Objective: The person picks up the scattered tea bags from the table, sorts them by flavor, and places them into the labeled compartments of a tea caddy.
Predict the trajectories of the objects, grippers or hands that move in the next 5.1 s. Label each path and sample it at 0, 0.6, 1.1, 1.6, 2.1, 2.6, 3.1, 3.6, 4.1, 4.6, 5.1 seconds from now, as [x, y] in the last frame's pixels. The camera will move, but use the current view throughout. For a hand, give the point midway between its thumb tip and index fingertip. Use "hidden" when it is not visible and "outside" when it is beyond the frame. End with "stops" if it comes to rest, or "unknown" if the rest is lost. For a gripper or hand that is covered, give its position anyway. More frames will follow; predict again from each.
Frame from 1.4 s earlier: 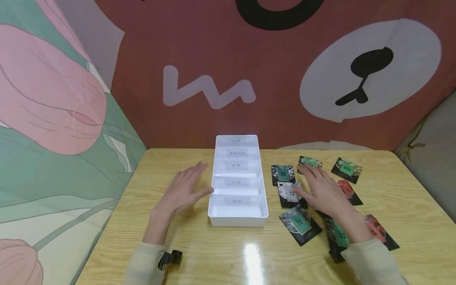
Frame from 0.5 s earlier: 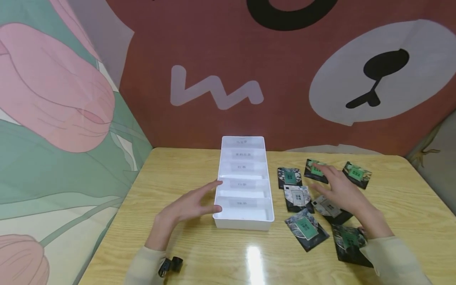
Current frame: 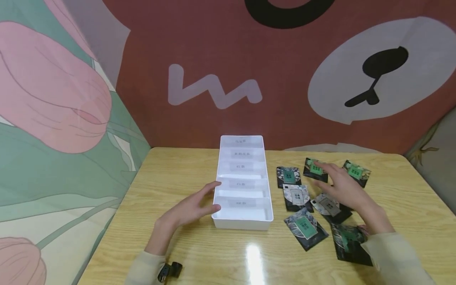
green and black tea bag: [315, 169] [315, 169] [315, 169] [315, 169] [315, 169] [315, 169] [315, 169] [316, 170] [317, 170] [318, 166] [315, 159]
right hand: [316, 172] [319, 171] [320, 167] [324, 165] [328, 164] [329, 165] [332, 165] [330, 168] [329, 171] [332, 164] [329, 156]

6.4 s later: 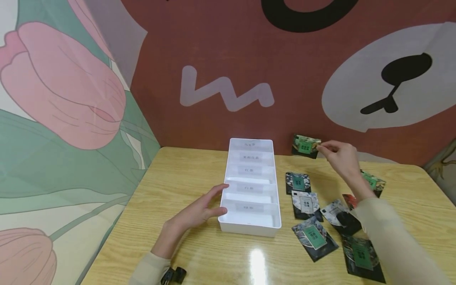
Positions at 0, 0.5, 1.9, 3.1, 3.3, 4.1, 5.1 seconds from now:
green and black tea bag: [306, 146] [296, 141] [267, 137] [261, 143] stops
right hand: [320, 147] [310, 142] [280, 136] [273, 142] [273, 143] [266, 150] [267, 141]

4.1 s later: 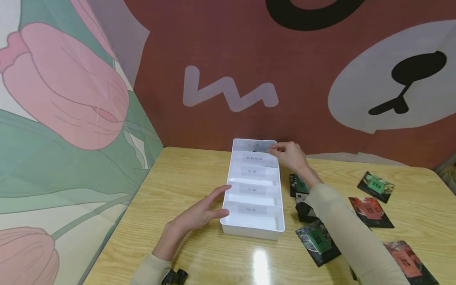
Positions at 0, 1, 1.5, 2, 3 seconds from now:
right hand: [270, 151] [271, 142] [268, 144] [269, 140] [266, 151]

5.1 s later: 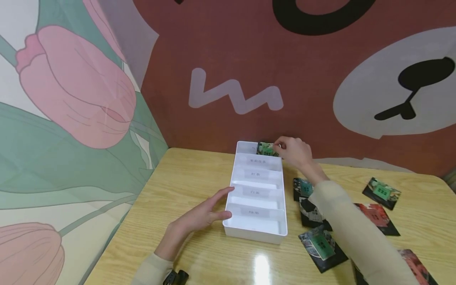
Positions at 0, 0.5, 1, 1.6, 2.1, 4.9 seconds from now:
right hand: [276, 147] [292, 149] [305, 151] [322, 156] [339, 161] unknown

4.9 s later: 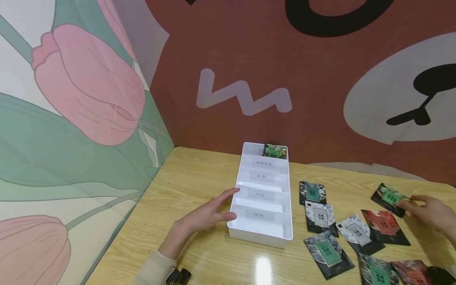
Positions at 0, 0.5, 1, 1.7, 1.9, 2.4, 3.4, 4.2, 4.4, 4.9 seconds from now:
green and black tea bag: [390, 199] [388, 198] [387, 198] [380, 184] [378, 178] [368, 170] [338, 157] [312, 149] [304, 146] [289, 145]

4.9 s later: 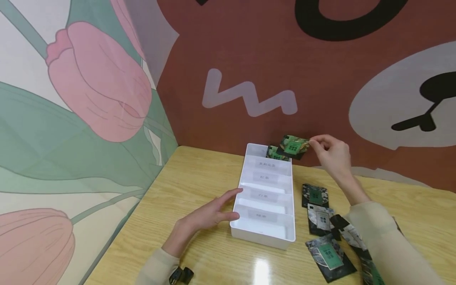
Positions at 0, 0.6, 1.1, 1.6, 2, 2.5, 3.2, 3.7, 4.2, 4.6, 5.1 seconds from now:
green and black tea bag: [293, 146] [284, 144] [279, 149] [279, 154] stops
right hand: [312, 141] [303, 138] [297, 143] [293, 150] [296, 153] [303, 160] [313, 174] [320, 183] [326, 190] [328, 192] [328, 194]

